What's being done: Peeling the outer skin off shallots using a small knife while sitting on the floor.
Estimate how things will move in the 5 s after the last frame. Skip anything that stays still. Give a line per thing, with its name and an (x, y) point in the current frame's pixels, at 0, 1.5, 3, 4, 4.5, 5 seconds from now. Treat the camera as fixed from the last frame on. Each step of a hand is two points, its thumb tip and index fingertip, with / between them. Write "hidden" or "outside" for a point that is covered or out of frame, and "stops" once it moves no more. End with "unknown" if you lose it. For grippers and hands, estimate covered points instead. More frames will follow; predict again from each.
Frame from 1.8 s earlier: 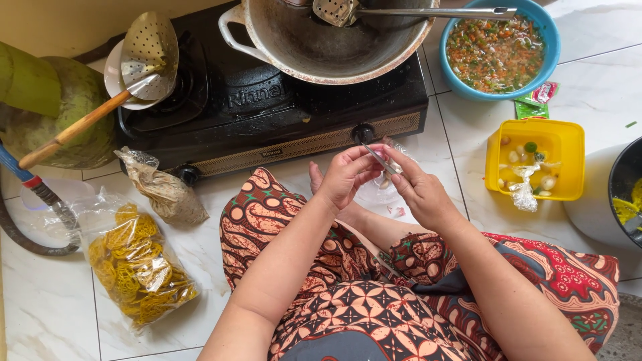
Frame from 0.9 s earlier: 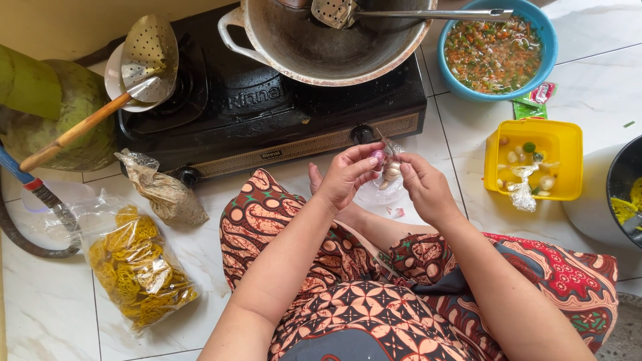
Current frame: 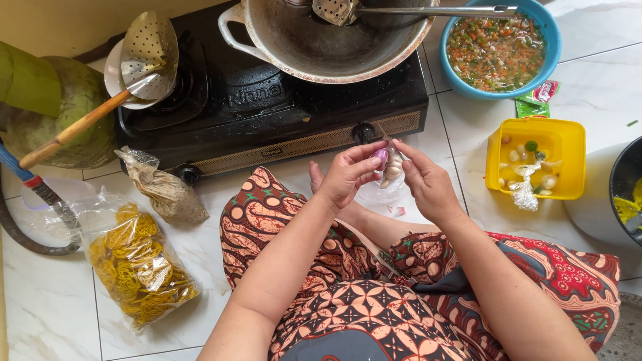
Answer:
small green-handled knife: (398, 155) (407, 157) (392, 165) (400, 162) (411, 170) (404, 171)
small purple shallot: (381, 156) (377, 157) (377, 150) (393, 162) (399, 166) (375, 149)
left hand: (381, 159)/(382, 142) (383, 167)/(372, 136) (381, 154)/(376, 140) (394, 170)/(389, 155) (396, 172)/(398, 155) (372, 151)/(369, 141)
right hand: (405, 160)/(393, 142) (415, 156)/(404, 138) (398, 167)/(394, 144) (406, 162)/(401, 159) (417, 154)/(411, 152) (404, 161)/(400, 157)

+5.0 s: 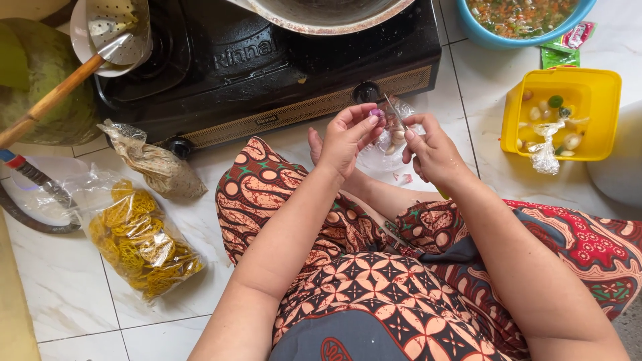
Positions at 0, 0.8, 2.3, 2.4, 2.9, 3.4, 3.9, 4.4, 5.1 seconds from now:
small green-handled knife: (411, 139) (458, 139) (432, 135) (423, 140) (393, 139) (396, 143) (396, 140) (400, 134) (412, 139)
small purple shallot: (377, 115) (448, 109) (544, 115) stops
small purple shallot: hidden hidden (391, 113) (390, 117) (381, 124) (386, 127) (390, 132) (397, 137) (402, 130)
left hand: (376, 117)/(373, 105) (402, 144)/(406, 126) (392, 117)/(391, 103) (383, 116)/(384, 103) (377, 126)/(375, 121) (383, 129)/(380, 126) (390, 134)/(385, 130) (398, 143)/(392, 134) (395, 131)/(398, 120)
right hand: (411, 128)/(407, 123) (440, 111)/(445, 104) (436, 118)/(419, 104) (426, 127)/(408, 110) (402, 146)/(390, 119) (398, 150)/(392, 127) (400, 146)/(399, 133) (408, 137)/(403, 135) (419, 128)/(408, 129)

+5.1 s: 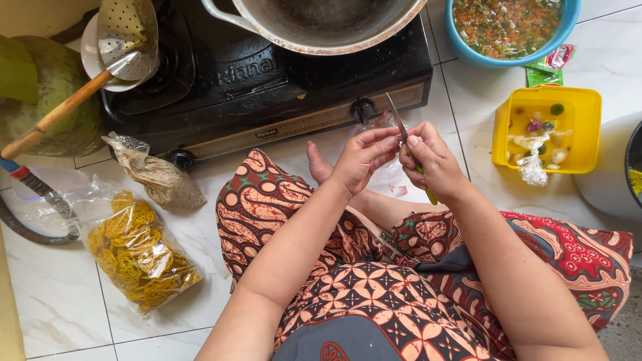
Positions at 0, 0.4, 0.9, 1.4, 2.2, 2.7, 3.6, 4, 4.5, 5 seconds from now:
small green-handled knife: (409, 146) (425, 144) (409, 143) (396, 147) (393, 142) (397, 140) (421, 141) (402, 140) (393, 143) (406, 144)
small purple shallot: (399, 138) (398, 130) (385, 129) (384, 126) (382, 127) (383, 127) (387, 127) (380, 125) (380, 124) (384, 128)
left hand: (393, 139)/(395, 129) (387, 133)/(392, 123) (386, 132)/(382, 117) (387, 130)/(384, 118) (384, 130)/(381, 119) (384, 130)/(384, 115) (383, 133)/(385, 114) (382, 129)/(379, 115) (382, 131)/(378, 120) (385, 130)/(382, 113)
right hand: (416, 136)/(406, 137) (428, 128)/(418, 128) (414, 138)/(409, 130) (401, 149)/(388, 125) (401, 147)/(388, 121) (404, 143)/(393, 120) (426, 129)/(419, 106) (406, 143)/(405, 133) (398, 150)/(388, 122) (411, 137)/(399, 116)

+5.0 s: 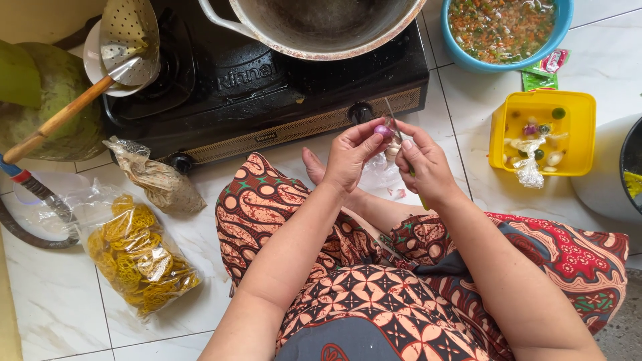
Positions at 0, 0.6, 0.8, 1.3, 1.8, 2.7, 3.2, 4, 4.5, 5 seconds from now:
small green-handled knife: (403, 147) (404, 144) (393, 147) (401, 142) (389, 147) (391, 146) (412, 148) (391, 144) (414, 142) (402, 144)
right hand: (408, 141)/(396, 120) (412, 141)/(405, 126) (398, 148)/(389, 123) (405, 145)/(402, 131) (393, 154)/(389, 120) (397, 150)/(387, 124) (413, 138)/(404, 113) (394, 149)/(384, 122) (419, 136)/(411, 111) (409, 141)/(404, 123)

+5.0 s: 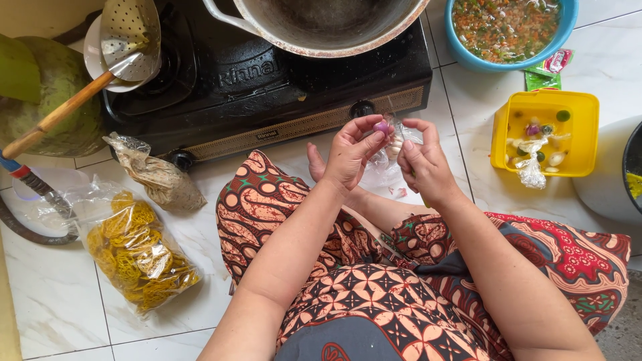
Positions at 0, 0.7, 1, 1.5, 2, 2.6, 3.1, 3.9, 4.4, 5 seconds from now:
small green-handled knife: (404, 142) (417, 145) (405, 141) (391, 145) (395, 144) (397, 142) (410, 150) (396, 145) (394, 145) (398, 141)
small purple shallot: (381, 127) (381, 126) (380, 125) (381, 125) (382, 125) (383, 127) (382, 126) (380, 125) (386, 130) (393, 141)
left hand: (382, 134)/(379, 116) (382, 134)/(376, 116) (383, 132)/(376, 117) (384, 133)/(377, 120) (383, 133)/(376, 119) (382, 133)/(377, 122) (371, 124)/(378, 110) (376, 129)/(376, 118) (385, 134)/(381, 126) (394, 145)/(389, 133)
right hand: (411, 140)/(406, 122) (421, 134)/(409, 119) (411, 140)/(407, 130) (396, 148)/(390, 114) (401, 146)/(391, 118) (403, 144)/(392, 121) (415, 139)/(397, 126) (401, 146)/(393, 123) (396, 148)/(393, 127) (402, 144)/(401, 138)

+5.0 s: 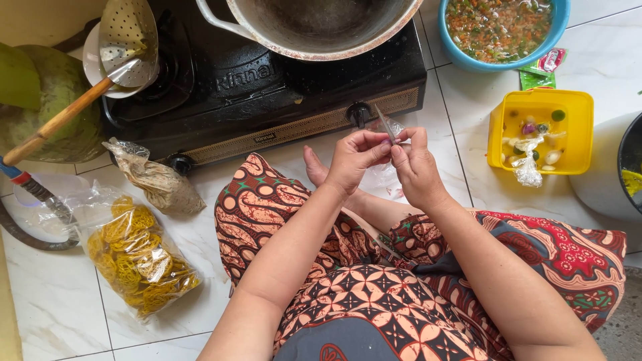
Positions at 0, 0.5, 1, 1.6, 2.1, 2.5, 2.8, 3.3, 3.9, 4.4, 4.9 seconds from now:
small green-handled knife: (394, 142) (404, 143) (409, 144) (404, 155) (412, 150) (491, 137) (524, 140) (532, 131) (505, 131) (495, 129) (426, 152)
small purple shallot: (389, 142) (393, 142) (386, 138) (380, 133) (400, 145) (496, 119) (535, 122) hidden hidden hidden hidden
left hand: (390, 146)/(386, 135) (395, 146)/(392, 133) (381, 137)/(384, 126) (380, 135)/(374, 125) (395, 149)/(393, 132) (390, 161)/(396, 154) (385, 164)/(388, 162) (377, 161)/(378, 165) (380, 150)/(385, 140) (380, 152)/(382, 139) (388, 138)/(386, 130)
right hand: (398, 145)/(397, 139) (410, 135)/(407, 132) (413, 135)/(419, 132) (400, 142)/(395, 141) (405, 138)/(402, 140) (497, 115)/(500, 116) (545, 119)/(532, 113) (547, 111)/(533, 100) (509, 112)/(511, 109) (501, 109)/(499, 107) (431, 128)/(421, 116)

